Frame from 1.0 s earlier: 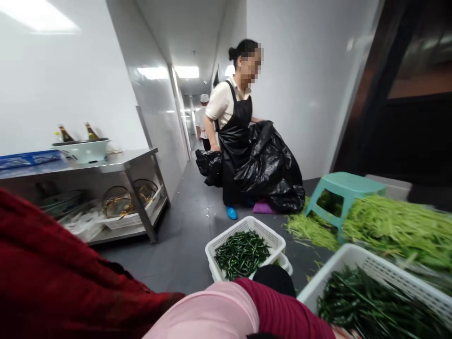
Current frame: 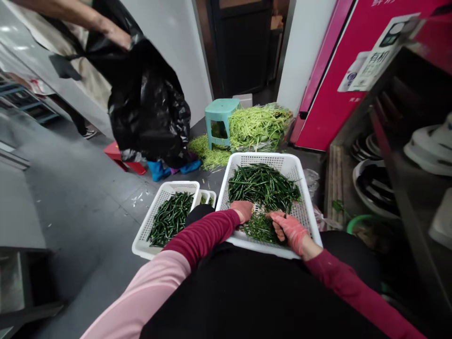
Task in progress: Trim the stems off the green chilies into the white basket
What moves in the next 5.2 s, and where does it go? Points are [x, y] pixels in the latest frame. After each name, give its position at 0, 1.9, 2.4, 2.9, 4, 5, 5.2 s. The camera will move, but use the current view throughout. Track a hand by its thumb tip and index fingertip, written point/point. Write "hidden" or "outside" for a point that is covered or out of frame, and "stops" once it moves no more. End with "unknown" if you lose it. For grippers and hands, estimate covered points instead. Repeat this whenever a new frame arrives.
bunch of green chilies: [282, 229] [280, 228] [277, 220] [286, 228] [281, 232] [269, 223] [267, 220]
right hand: [270, 214]/[270, 216] [270, 218]/[272, 215] [270, 199]/[272, 204] [275, 209]/[275, 210] [270, 216]/[274, 217] [259, 216]/[261, 216] [258, 221]/[263, 223]

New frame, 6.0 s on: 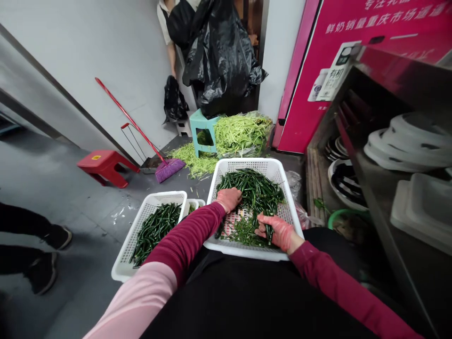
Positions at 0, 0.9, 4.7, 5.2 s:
left hand: [243, 198]/[238, 196] [250, 210]/[244, 216] unknown
right hand: [259, 217]/[261, 217] [252, 222]/[255, 224] unknown

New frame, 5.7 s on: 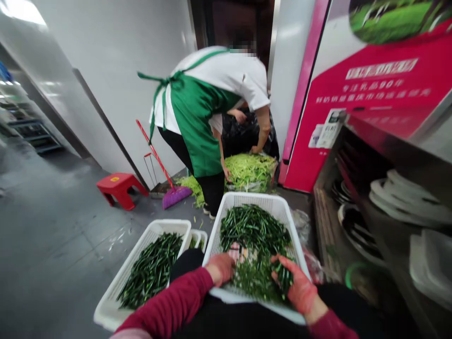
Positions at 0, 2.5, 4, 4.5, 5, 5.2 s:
bunch of green chilies: [283, 276] [276, 287] hidden hidden hidden hidden
right hand: [279, 259]/[277, 262] [269, 267]/[265, 264] [167, 232]/[172, 230] [267, 259]/[267, 258] [266, 262]/[265, 262] [256, 252]/[258, 258]

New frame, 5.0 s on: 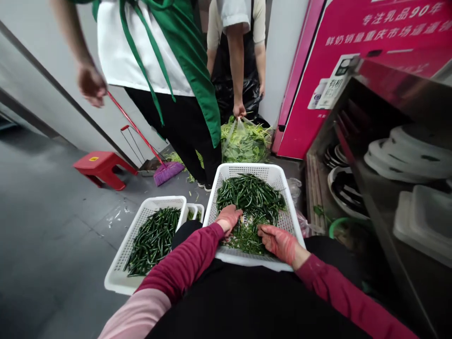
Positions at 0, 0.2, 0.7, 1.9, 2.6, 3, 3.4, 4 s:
bunch of green chilies: hidden hidden [253, 230] [260, 226] [254, 242] [247, 238] [258, 242] [256, 239]
left hand: [242, 214]/[238, 218] [251, 222]/[247, 227] [253, 229]/[256, 226] [252, 230]/[252, 238] [249, 222]/[246, 227] [250, 231]/[247, 238] [242, 222]/[240, 227] [247, 211]/[243, 216]
right hand: [261, 227]/[259, 227] [251, 220]/[253, 224] [253, 219]/[252, 217] [256, 214]/[258, 217] [250, 229]/[251, 234] [246, 237]/[249, 236] [250, 239]/[249, 239] [249, 225]/[250, 228]

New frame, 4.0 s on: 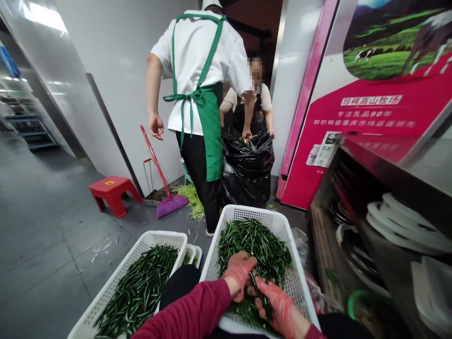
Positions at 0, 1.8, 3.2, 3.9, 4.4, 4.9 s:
bunch of green chilies: [263, 300] [274, 300] [269, 301] [283, 301] [291, 295] [268, 309]
left hand: [254, 261]/[250, 267] [259, 267]/[256, 278] [256, 266]/[256, 282] [258, 270]/[252, 271] [259, 258]/[254, 262] [259, 269]/[253, 279]
right hand: [255, 278]/[257, 284] [263, 278]/[266, 287] [258, 296]/[261, 301] [277, 278]/[275, 276] [281, 277]/[280, 274] [255, 295]/[259, 297]

